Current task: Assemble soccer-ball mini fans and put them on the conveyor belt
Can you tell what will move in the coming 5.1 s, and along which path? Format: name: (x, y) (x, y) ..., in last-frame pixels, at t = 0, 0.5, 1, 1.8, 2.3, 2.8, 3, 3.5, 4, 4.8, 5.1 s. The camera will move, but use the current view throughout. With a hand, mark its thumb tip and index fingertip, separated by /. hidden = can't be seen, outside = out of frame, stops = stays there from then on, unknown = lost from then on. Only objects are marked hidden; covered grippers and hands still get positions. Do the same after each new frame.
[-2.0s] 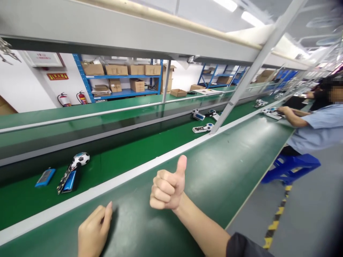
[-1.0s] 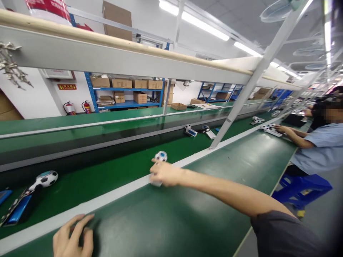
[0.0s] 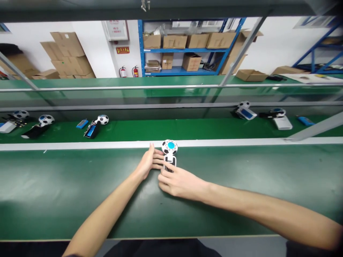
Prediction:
soccer-ball mini fan with white handle: (170, 156) (166, 157) (164, 158) (166, 163) (165, 162) (166, 162) (166, 162) (167, 163) (169, 163) (168, 166) (168, 166)
left hand: (159, 144)/(165, 155) (167, 160)/(166, 159) (166, 160)/(164, 160) (162, 163)/(164, 158) (161, 164)/(165, 160) (163, 162)/(169, 163) (163, 162)/(167, 160) (164, 167)/(171, 158) (163, 166)/(170, 161) (162, 176)/(167, 167) (163, 173)/(167, 168)
right hand: (164, 183)/(161, 182) (171, 177)/(160, 171) (166, 159)/(161, 158) (165, 156)/(163, 158) (165, 160)/(162, 157) (166, 157)/(166, 161) (166, 157)/(166, 161) (172, 165)/(166, 167) (173, 165)/(165, 165) (172, 176)/(167, 175) (174, 175)/(166, 174)

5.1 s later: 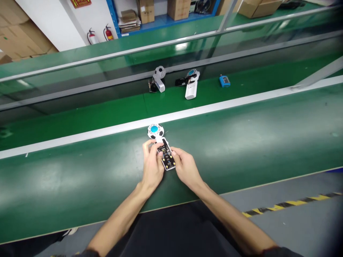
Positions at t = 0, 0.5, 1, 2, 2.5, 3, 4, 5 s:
soccer-ball mini fan with white handle: (163, 146) (158, 153) (156, 157) (154, 153) (154, 139) (159, 143) (168, 139) (162, 71)
left hand: (160, 151)/(164, 146) (160, 151)/(161, 145) (164, 153)/(162, 147) (161, 149)/(159, 144) (161, 141)/(162, 142) (160, 140)/(162, 142) (156, 142)/(155, 143) (145, 135)/(147, 135)
right hand: (173, 151)/(165, 151) (171, 150)/(163, 150) (174, 154)/(166, 150) (168, 153)/(161, 141) (162, 151)/(162, 133) (165, 145)/(160, 139) (163, 143)/(158, 146) (167, 99)/(168, 90)

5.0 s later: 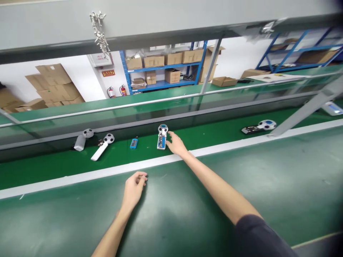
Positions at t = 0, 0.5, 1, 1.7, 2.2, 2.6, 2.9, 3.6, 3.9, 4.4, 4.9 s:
soccer-ball mini fan with black handle: (259, 128) (259, 127) (230, 126) (167, 196) (160, 192) (161, 197) (159, 198) (162, 193) stops
right hand: (167, 142)/(167, 134) (232, 129)/(237, 128) (220, 126)/(221, 124) (163, 162)/(160, 161) (166, 184)/(160, 182) (167, 187)/(164, 189) (167, 187)/(166, 193) (174, 195)/(166, 195) (173, 193)/(167, 197) (178, 205)/(171, 202) (174, 200)/(167, 196)

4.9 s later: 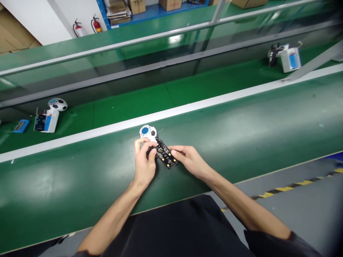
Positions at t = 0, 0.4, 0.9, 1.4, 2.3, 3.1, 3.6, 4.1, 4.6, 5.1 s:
soccer-ball mini fan with black handle: (159, 146) (158, 144) (162, 144) (162, 145) (143, 91) outside stops
soccer-ball mini fan with white handle: hidden hidden hidden hidden outside (312, 49) (284, 64) (230, 93) hidden (155, 164)
left hand: (155, 147)/(157, 146) (157, 147)/(157, 144) (158, 145)/(158, 142) (157, 143)/(157, 142) (137, 132)/(139, 130) unknown
right hand: (170, 152)/(163, 149) (165, 154)/(161, 141) (166, 152)/(161, 138) (162, 143)/(159, 148) (144, 93)/(144, 86) (261, 72)/(267, 72) unknown

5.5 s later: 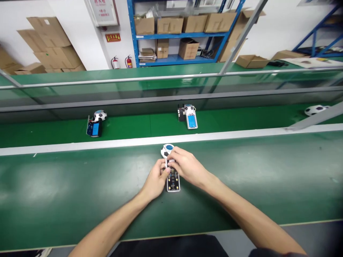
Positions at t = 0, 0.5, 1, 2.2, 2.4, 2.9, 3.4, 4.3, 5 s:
soccer-ball mini fan with white handle: (171, 168) (168, 165) (168, 169) (170, 168) (171, 168) (171, 167) (171, 168) (172, 163) (170, 160)
left hand: (172, 167)/(171, 163) (170, 165)/(168, 163) (172, 168)/(170, 165) (168, 167)/(170, 156) (167, 168)/(177, 160) (167, 167)/(173, 161) (166, 172)/(171, 166) (170, 169)/(169, 164) (169, 168)/(169, 164)
right hand: (171, 161)/(167, 162) (171, 162)/(164, 163) (173, 162)/(170, 164) (174, 166)/(176, 166) (177, 171)/(171, 169) (175, 167)/(168, 164) (180, 177)/(173, 178) (176, 174)/(170, 171) (166, 178)/(172, 156)

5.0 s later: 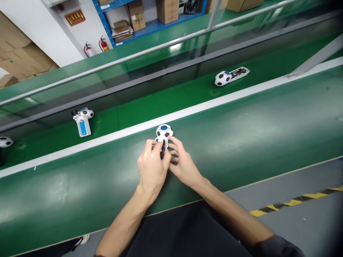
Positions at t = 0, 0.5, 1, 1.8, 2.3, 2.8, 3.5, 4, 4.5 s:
soccer-ball mini fan with white handle: (164, 142) (168, 146) (169, 148) (166, 145) (148, 114) (88, 119) stops
soccer-ball mini fan with white handle: (232, 76) (232, 76) (232, 76) (232, 76) (232, 76) (175, 95) (163, 151) (167, 149) (167, 151)
left hand: (165, 150)/(165, 146) (157, 147)/(161, 143) (160, 149)/(161, 149) (156, 146)/(155, 145) (145, 110)/(144, 110) (116, 111)/(116, 107) (163, 141)/(165, 142) (173, 151)/(173, 148) (169, 149)/(172, 150)
right hand: (165, 160)/(167, 137) (161, 150)/(158, 146) (165, 149)/(161, 153) (166, 149)/(160, 150) (153, 114)/(149, 113) (180, 97)/(176, 92) (165, 135)/(166, 122) (160, 123)/(162, 131) (168, 143)/(163, 142)

